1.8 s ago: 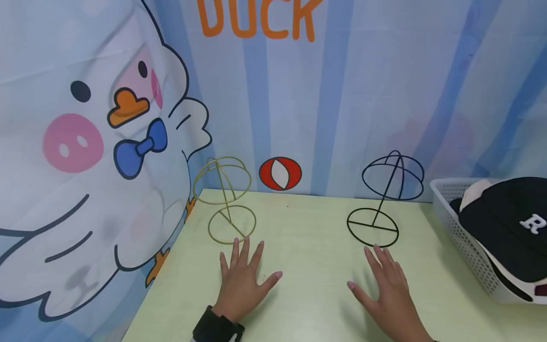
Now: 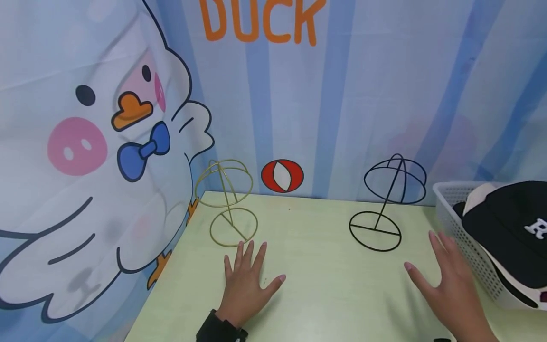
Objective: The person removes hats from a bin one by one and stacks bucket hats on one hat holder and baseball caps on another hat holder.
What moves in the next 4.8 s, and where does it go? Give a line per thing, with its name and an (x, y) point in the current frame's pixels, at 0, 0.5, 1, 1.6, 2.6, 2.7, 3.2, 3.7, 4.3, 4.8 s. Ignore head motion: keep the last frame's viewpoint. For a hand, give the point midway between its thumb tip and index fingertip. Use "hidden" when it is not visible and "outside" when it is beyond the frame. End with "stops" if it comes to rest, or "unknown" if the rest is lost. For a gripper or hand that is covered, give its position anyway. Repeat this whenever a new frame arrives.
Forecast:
right hand: (408, 242) (423, 236) (440, 231) (467, 225) (485, 235) (485, 235) (478, 240) (472, 242) (476, 241) (484, 237)

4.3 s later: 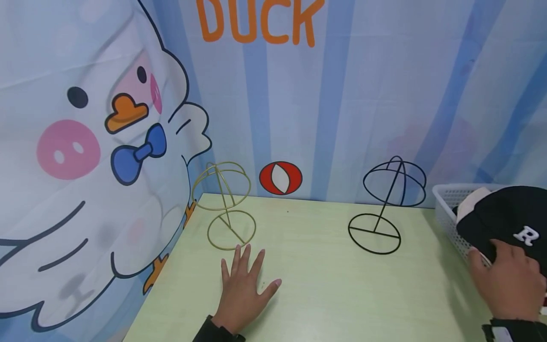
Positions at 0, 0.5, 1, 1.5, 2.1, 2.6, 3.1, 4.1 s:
black baseball cap with white R: (512, 227) (516, 223) (517, 218) (517, 214) (523, 213) (528, 212) stops
right hand: (476, 244) (485, 240) (494, 237) (497, 236) (502, 233) (505, 235) (506, 235) (508, 242)

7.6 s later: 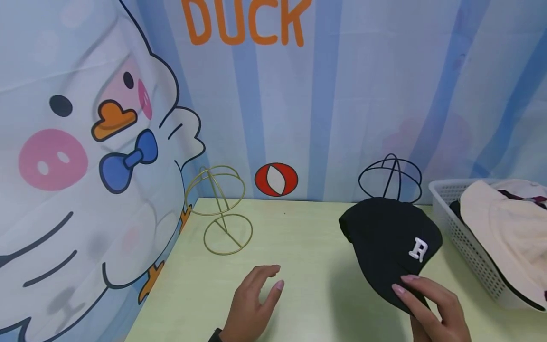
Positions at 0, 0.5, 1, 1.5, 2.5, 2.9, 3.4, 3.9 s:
black baseball cap with white R: (392, 246) (367, 254) (346, 263) (328, 270) (322, 269) (319, 266) (308, 252) (303, 246)
left hand: (281, 267) (290, 275) (295, 283) (294, 277) (296, 282) (292, 279) (281, 271) (275, 263)
right hand: (393, 287) (369, 294) (341, 314) (322, 320) (325, 311) (328, 296) (339, 267) (338, 259)

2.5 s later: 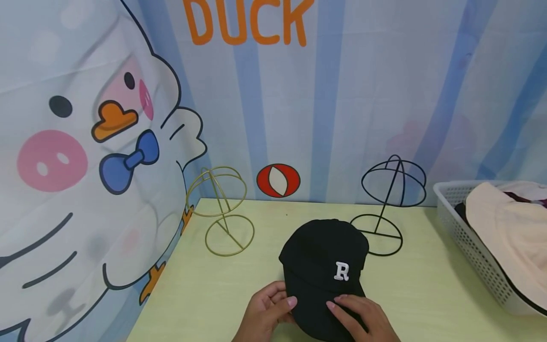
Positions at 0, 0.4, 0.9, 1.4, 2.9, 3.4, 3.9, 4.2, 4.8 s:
black baseball cap with white R: (324, 272) (320, 268) (309, 254) (305, 248) (277, 200) (261, 185) (241, 175) (232, 171) (221, 172)
left hand: (297, 284) (293, 282) (283, 273) (276, 265) (245, 224) (227, 206) (208, 199) (201, 199) (195, 203)
right hand: (326, 315) (330, 300) (342, 270) (340, 262) (322, 222) (306, 211) (286, 200) (278, 197) (268, 196)

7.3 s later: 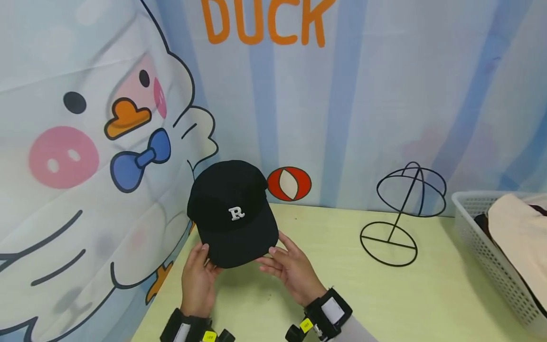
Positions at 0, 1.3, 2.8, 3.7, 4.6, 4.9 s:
left hand: (212, 236) (209, 240) (199, 239) (218, 234) (247, 218) (259, 215)
right hand: (273, 234) (271, 243) (269, 246) (272, 239) (300, 227) (314, 225)

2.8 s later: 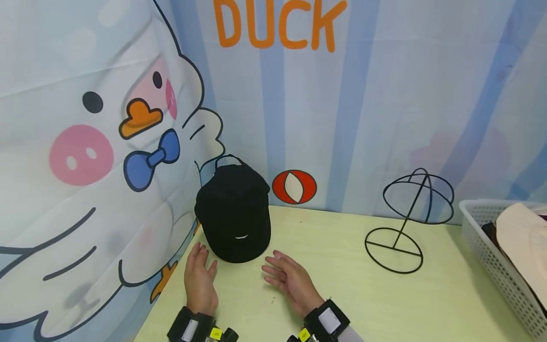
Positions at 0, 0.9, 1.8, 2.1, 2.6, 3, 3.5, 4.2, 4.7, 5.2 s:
left hand: (204, 239) (224, 234) (253, 220) (265, 217) (283, 215) (288, 217) (298, 219) (298, 218) (299, 220) (302, 222)
right hand: (274, 248) (277, 242) (305, 230) (320, 228) (347, 232) (372, 230) (403, 225) (452, 239) (489, 247) (510, 258)

